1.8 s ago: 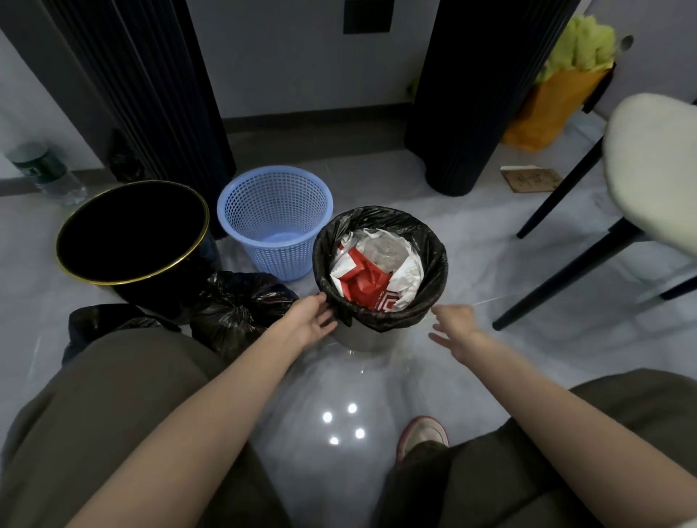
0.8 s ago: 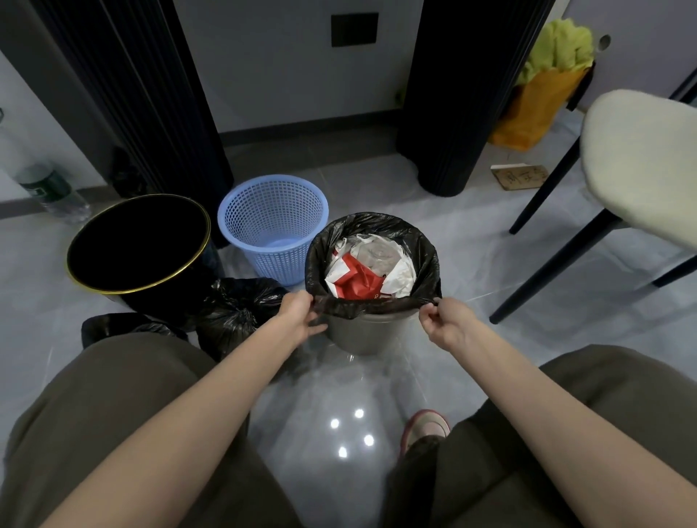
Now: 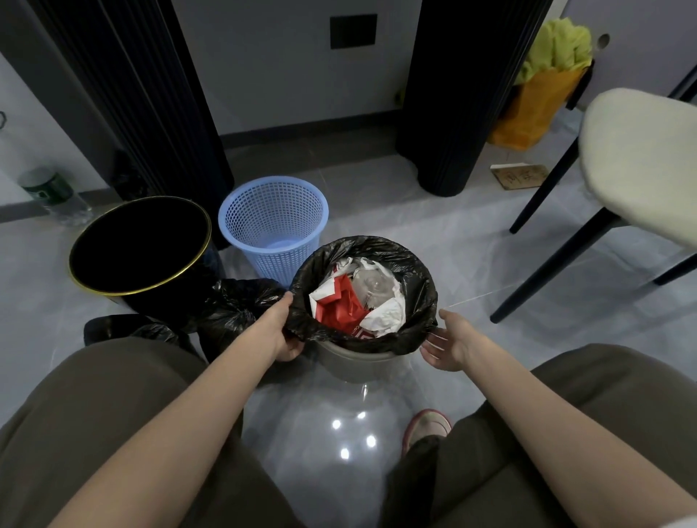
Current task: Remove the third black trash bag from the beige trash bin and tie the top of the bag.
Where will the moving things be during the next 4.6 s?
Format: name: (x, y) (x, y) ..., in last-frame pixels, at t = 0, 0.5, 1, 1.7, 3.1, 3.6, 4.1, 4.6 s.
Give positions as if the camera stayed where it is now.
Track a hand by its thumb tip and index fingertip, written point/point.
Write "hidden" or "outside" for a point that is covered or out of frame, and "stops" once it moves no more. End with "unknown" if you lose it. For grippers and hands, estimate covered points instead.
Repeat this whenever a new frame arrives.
black trash bag: (363, 295) (367, 293) (365, 295) (366, 296) (354, 312) (352, 305) (361, 307) (359, 311)
beige trash bin: (359, 357) (363, 313) stops
left hand: (295, 286)/(310, 312) (296, 283)/(301, 275) (306, 256)/(319, 265) (307, 253)/(311, 252) (290, 302)/(289, 305) (319, 351)/(327, 292) (337, 303)/(330, 297) (333, 286)/(336, 279)
right hand: (432, 313)/(425, 327) (441, 295)/(441, 292) (433, 267)/(432, 273) (412, 228)/(409, 236) (347, 342)/(368, 307) (357, 303)/(370, 284) (352, 300)/(349, 300) (346, 293)/(357, 288)

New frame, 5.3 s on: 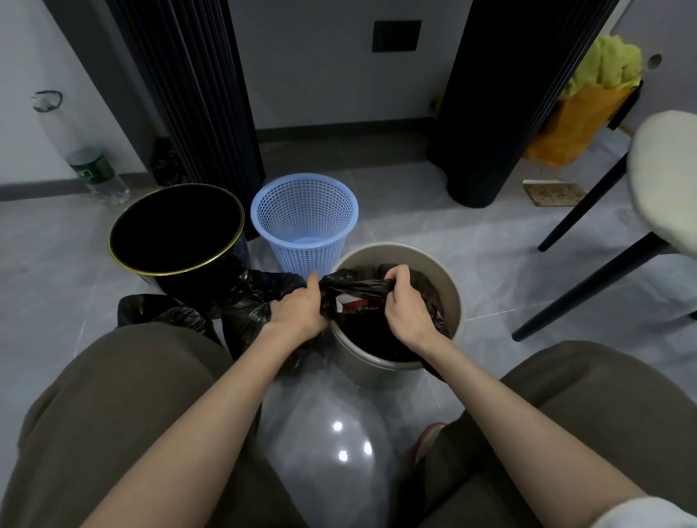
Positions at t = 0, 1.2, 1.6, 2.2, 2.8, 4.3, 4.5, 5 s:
black trash bag: (379, 311) (378, 314) (381, 319) (404, 293) (470, 218) (356, 381) (353, 408) (288, 449)
beige trash bin: (390, 315) (390, 315) (390, 315) (397, 315) (385, 284) (398, 230) stops
left hand: (318, 318)/(314, 275) (296, 283)/(305, 307) (349, 337)/(341, 347) (351, 313)/(346, 322) (365, 280)/(367, 285) (293, 323)/(285, 279) (293, 375)/(284, 279) (253, 401)/(256, 356)
right hand: (396, 292)/(387, 282) (344, 308)/(345, 312) (349, 295)/(352, 301) (423, 238)/(420, 249) (566, 146)/(556, 143) (340, 308)/(350, 322) (310, 338)/(309, 350) (281, 383)/(272, 384)

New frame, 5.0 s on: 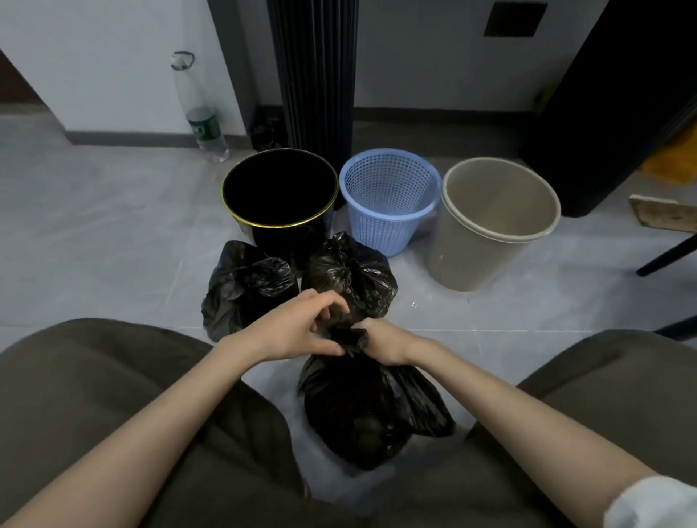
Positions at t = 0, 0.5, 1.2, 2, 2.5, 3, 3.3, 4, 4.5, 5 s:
black trash bag: (365, 403) (361, 386) (367, 377) (362, 392) (372, 393) stops
left hand: (344, 351)/(351, 312) (320, 292)/(313, 293) (303, 265)/(304, 267) (294, 278)/(304, 276) (285, 283)/(288, 278) (331, 348)/(330, 322) (344, 318)/(359, 330) (352, 310)/(345, 324) (339, 336)/(325, 333) (345, 294)/(356, 297)
right hand: (362, 344)/(351, 343) (363, 356)/(354, 311) (375, 338)/(374, 322) (315, 344)/(318, 339) (343, 341)/(350, 353) (352, 350)/(355, 353) (348, 347)/(352, 342) (348, 349)/(353, 356) (358, 344)/(363, 351) (355, 341)/(359, 351)

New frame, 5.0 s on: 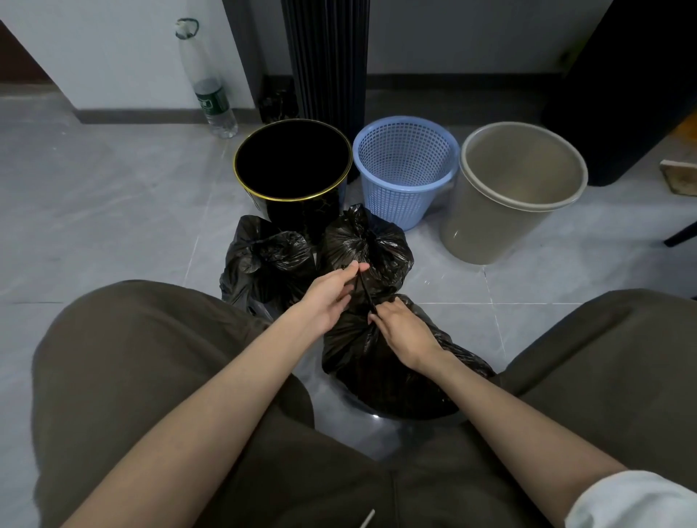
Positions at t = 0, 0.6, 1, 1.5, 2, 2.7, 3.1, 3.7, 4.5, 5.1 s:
left hand: (363, 265)/(375, 267) (352, 294)/(338, 299) (370, 262)/(383, 269) (357, 277)/(351, 252) (340, 283)/(332, 292) (361, 262)/(372, 277) (371, 263)/(385, 278) (428, 353)/(417, 283) (407, 323)/(395, 303) (450, 334)/(426, 275)
right hand: (373, 312)/(377, 323) (386, 308)/(385, 320) (376, 312)/(376, 321) (375, 312)/(375, 322) (381, 310)/(378, 318) (374, 331)/(378, 298) (438, 352)/(451, 352) (413, 307)/(409, 317) (434, 277)/(416, 279) (424, 284)/(417, 290)

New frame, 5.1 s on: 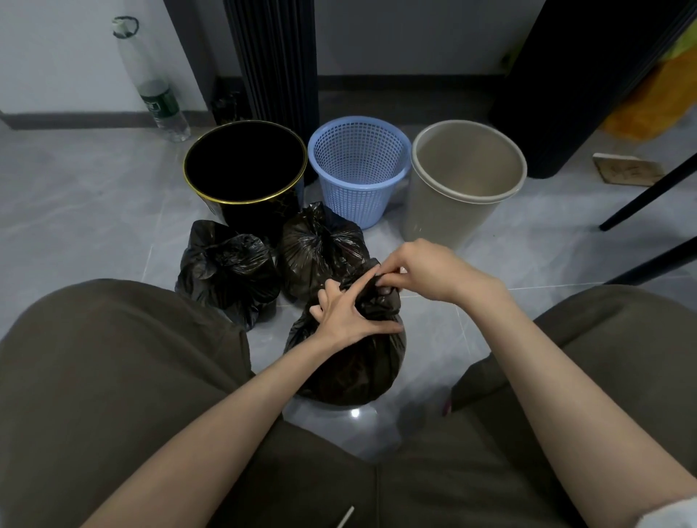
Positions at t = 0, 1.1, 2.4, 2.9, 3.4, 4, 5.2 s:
left hand: (406, 324)/(382, 269) (360, 310)/(351, 316) (357, 308)/(351, 298) (361, 309)/(356, 301) (359, 310)/(358, 303) (350, 303)/(353, 301) (356, 301)/(363, 307)
right hand: (377, 278)/(371, 284) (409, 289)/(405, 282) (365, 293)/(354, 295) (364, 299)/(367, 312) (362, 295)/(366, 312) (363, 299)/(372, 311) (367, 293)/(369, 302)

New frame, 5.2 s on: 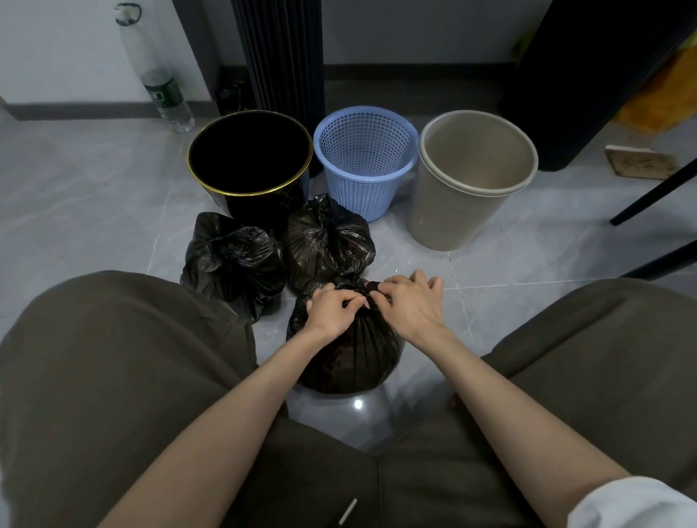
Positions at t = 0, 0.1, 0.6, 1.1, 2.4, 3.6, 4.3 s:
black trash bag: (346, 341) (345, 340) (348, 341) (347, 342) (360, 345) stops
left hand: (362, 295)/(369, 302) (359, 295)/(366, 302) (367, 301)/(372, 308) (361, 300)/(367, 305) (350, 288)/(342, 294) (367, 302)/(367, 302) (356, 299)/(364, 306)
right hand: (373, 287)/(375, 296) (384, 291)/(388, 298) (388, 278)/(377, 286) (372, 291)/(378, 303) (375, 290)/(372, 294) (386, 271)/(376, 277) (368, 285)/(364, 293)

